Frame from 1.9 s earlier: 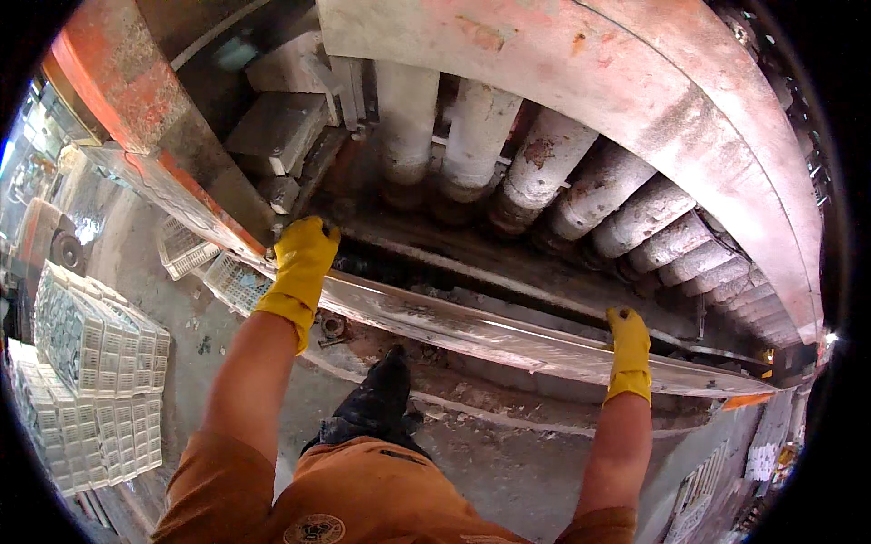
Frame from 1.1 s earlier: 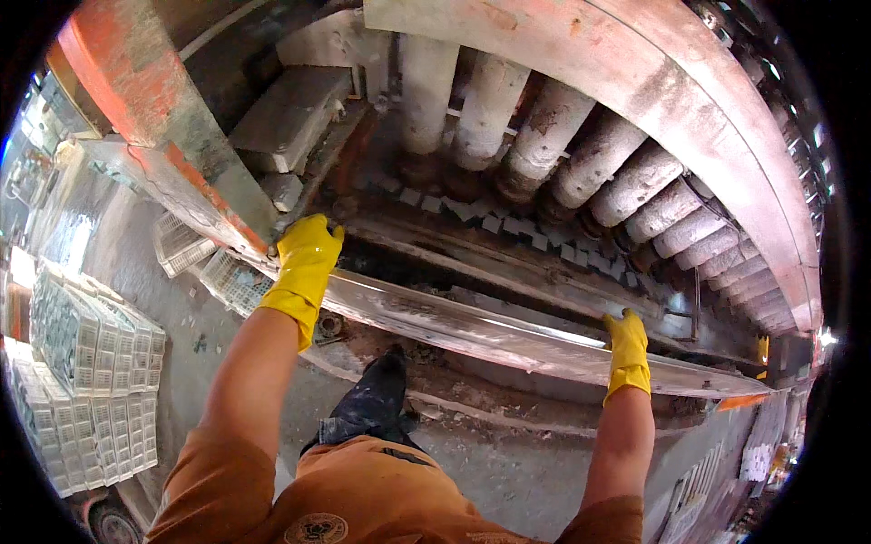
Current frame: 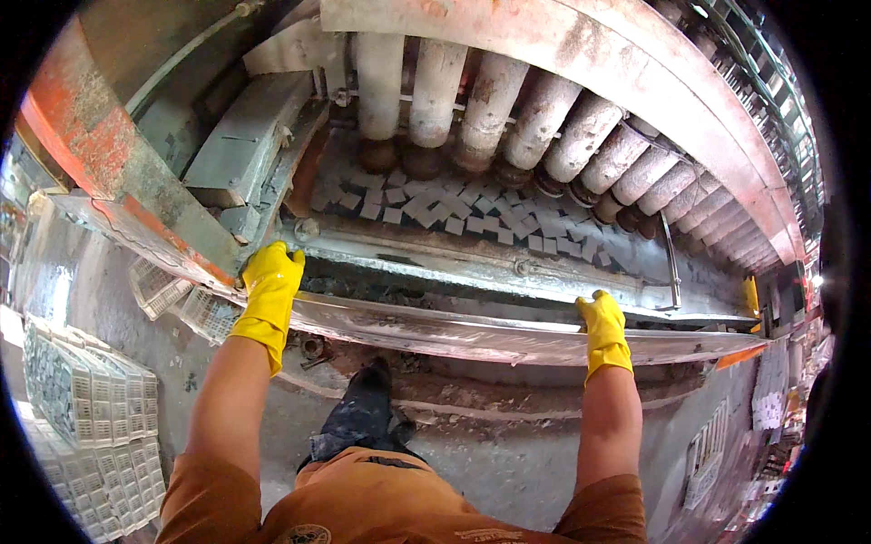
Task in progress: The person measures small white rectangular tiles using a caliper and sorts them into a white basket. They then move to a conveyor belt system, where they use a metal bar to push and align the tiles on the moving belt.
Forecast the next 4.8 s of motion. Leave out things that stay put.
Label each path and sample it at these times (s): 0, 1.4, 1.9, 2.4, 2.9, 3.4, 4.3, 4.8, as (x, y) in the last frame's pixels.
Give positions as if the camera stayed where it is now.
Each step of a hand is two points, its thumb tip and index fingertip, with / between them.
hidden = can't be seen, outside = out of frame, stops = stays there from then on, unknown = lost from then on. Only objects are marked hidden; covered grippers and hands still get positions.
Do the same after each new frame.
left hand: (300, 253)/(283, 251) (302, 261)/(284, 259) (301, 247)/(283, 246) (292, 237)/(279, 235) (288, 233)/(267, 234) (288, 221)/(274, 217) (333, 192)/(316, 195) (326, 205)/(310, 211)
right hand: (581, 300)/(598, 298) (583, 314)/(596, 316) (583, 298)/(599, 296) (581, 288)/(589, 293) (585, 276)/(587, 278) (578, 253)/(585, 262) (591, 233)/(601, 234) (591, 246)/(602, 249)

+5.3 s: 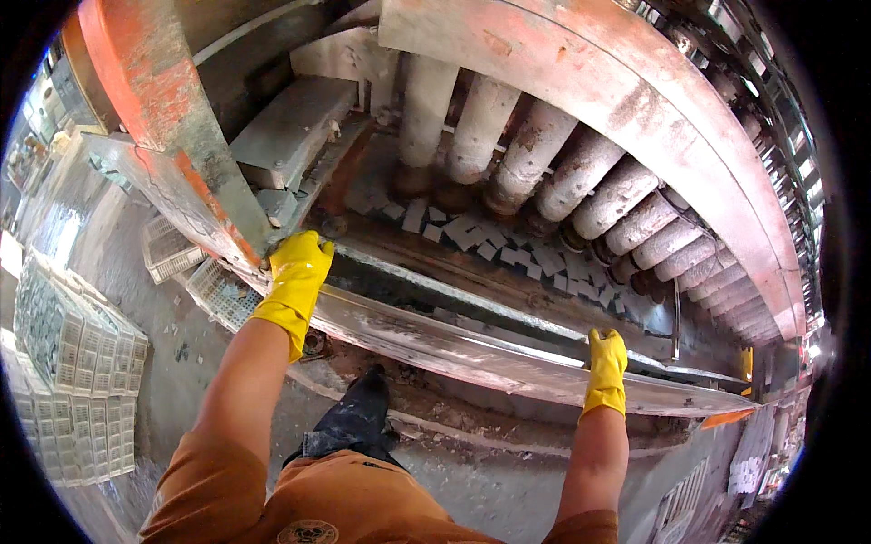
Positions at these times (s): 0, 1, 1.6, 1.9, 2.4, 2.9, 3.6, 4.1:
left hand: (329, 243)/(315, 241) (319, 268)/(304, 263) (316, 274)/(301, 269) (321, 271)/(306, 266) (327, 257)/(311, 255) (325, 255)/(310, 252) (337, 233)/(320, 230) (344, 220)/(328, 218)
right hand: (594, 330)/(606, 334) (587, 361)/(597, 365) (582, 367)/(590, 373) (586, 364)/(596, 369) (593, 349)/(606, 350) (591, 339)/(601, 344) (599, 313)/(609, 319) (600, 300)/(611, 304)

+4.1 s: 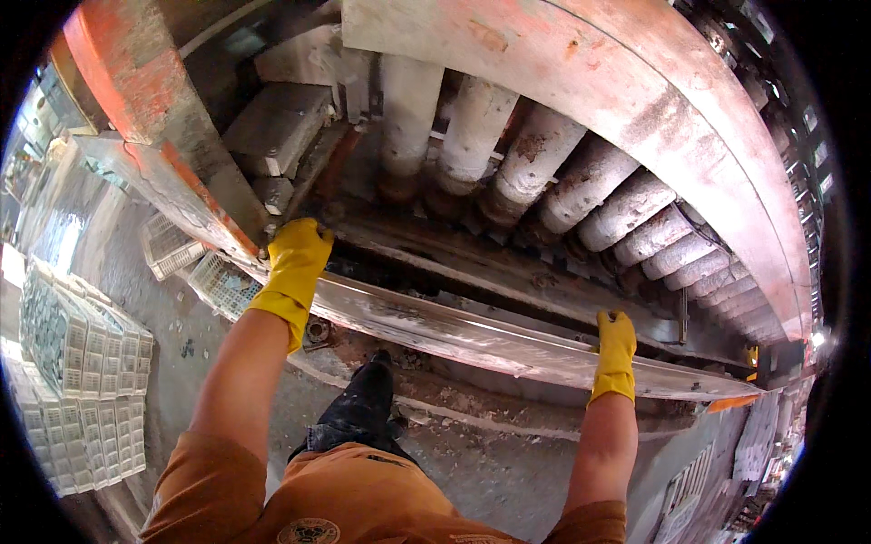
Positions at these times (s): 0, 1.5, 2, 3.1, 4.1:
left hand: (328, 232)/(311, 229) (319, 255)/(303, 252) (315, 263)/(299, 259) (306, 290)/(288, 281) (312, 273)/(294, 266)
right hand: (601, 311)/(612, 314) (596, 339)/(607, 340) (593, 348)/(605, 349) (584, 379)/(596, 379) (591, 359)/(603, 361)

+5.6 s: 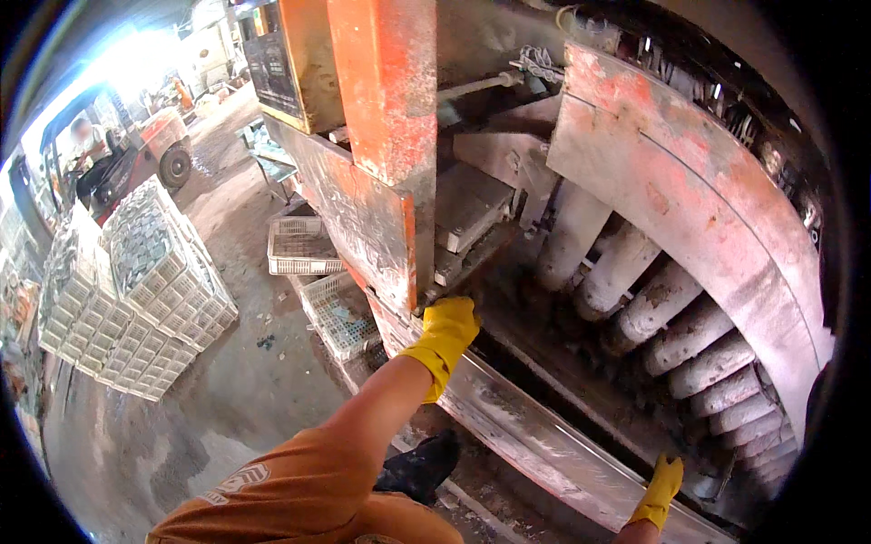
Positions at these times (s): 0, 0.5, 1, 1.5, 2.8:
left hand: (482, 314)/(469, 309) (490, 309)/(476, 301) (478, 319)/(464, 312) (470, 328)/(460, 320) (486, 379)/(474, 366)
right hand: (663, 457)/(672, 460) (669, 446)/(679, 448) (660, 460)/(667, 465) (656, 473)/(657, 479) (595, 462)/(606, 454)

